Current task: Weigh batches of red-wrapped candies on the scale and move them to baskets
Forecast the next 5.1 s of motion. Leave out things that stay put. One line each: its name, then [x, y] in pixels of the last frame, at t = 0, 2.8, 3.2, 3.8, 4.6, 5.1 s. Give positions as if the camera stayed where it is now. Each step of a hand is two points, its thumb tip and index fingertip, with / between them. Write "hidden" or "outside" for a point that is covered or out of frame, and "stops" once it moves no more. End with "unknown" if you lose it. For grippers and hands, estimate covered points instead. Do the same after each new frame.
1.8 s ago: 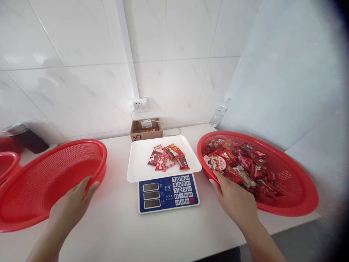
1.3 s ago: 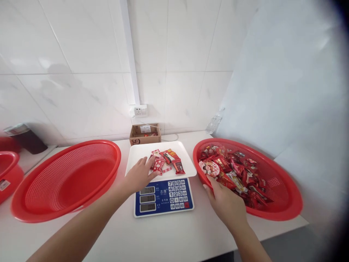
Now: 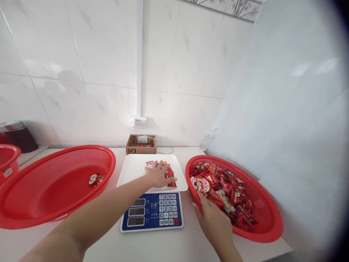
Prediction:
bunch of pink and red candy packets: [163, 171] hidden [78, 187] stops
large red packet with gold print: hidden [230, 175] [197, 161] [153, 158] [155, 173] [155, 173]
gold and silver candy: hidden hidden hidden [162, 173] [158, 162] [149, 172]
right hand: [199, 203]/[198, 194] [226, 177]/[226, 173] [197, 163]/[199, 160] [154, 160]/[156, 161] [151, 166]/[157, 155] [151, 178]/[149, 167]

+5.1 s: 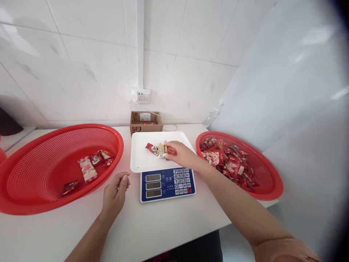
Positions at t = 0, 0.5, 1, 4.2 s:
right hand: [166, 156]/[162, 145] [167, 162]/[162, 150] [149, 151]/[146, 147] [225, 143]/[224, 140]

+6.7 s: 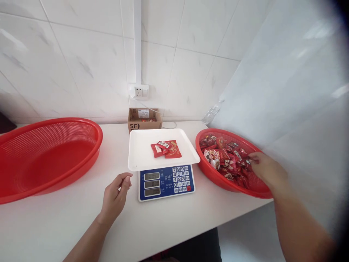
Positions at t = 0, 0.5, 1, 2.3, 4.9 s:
large red packet with gold print: [173, 149] [173, 149] [173, 149] [174, 150] [85, 169]
small dark red candy: [250, 161] [177, 151] [171, 157] hidden hidden
left hand: [128, 178]/[131, 178] [124, 174]/[127, 175] [127, 177]/[131, 177] [181, 157]/[169, 138] [124, 179]/[125, 175]
right hand: [251, 159]/[246, 157] [177, 152]/[173, 146] [219, 167]/[216, 163] [213, 168]/[209, 162] [201, 141]/[202, 136]

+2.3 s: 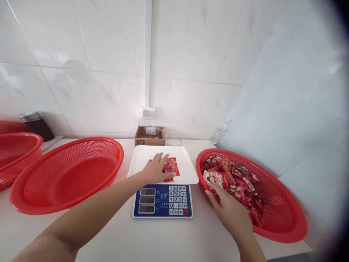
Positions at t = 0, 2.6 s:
large red packet with gold print: [171, 167] [93, 175]
left hand: [176, 174]/[168, 154] [122, 189]/[124, 186]
right hand: [210, 190]/[208, 184] [197, 161]/[199, 155]

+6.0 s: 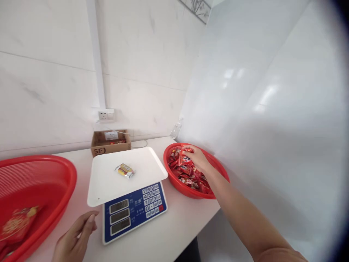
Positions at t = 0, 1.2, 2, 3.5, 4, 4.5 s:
red packet with black-and-white lettering: [185, 158] [147, 172] stops
right hand: [183, 152]/[182, 149] [140, 165]/[134, 157] [137, 169]/[130, 165] [198, 173]/[199, 168] [200, 162]/[198, 160] [184, 173]/[185, 172]

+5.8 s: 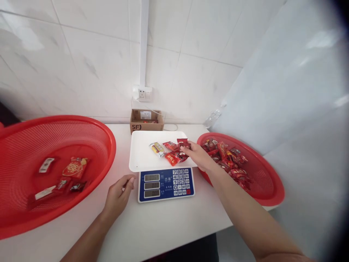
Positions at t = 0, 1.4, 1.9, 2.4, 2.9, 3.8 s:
red packet with black-and-white lettering: [182, 154] [179, 156] [170, 182] [147, 215] [140, 216] [129, 208]
dark red packet with white logo: [183, 144] [189, 161] [186, 188] hidden hidden [190, 168]
small red candy with white label: hidden hidden [192, 187] [181, 162] [179, 159] [179, 159]
left hand: [134, 179]/[136, 179] [133, 179]/[136, 180] [143, 194]/[152, 181] [149, 213]/[149, 206] [143, 198]/[147, 205] [139, 186]/[136, 192]
right hand: [181, 147]/[178, 144] [183, 153]/[184, 157] [180, 174]/[179, 179] [182, 154]/[181, 159] [197, 151]/[194, 155] [189, 160]/[187, 155]

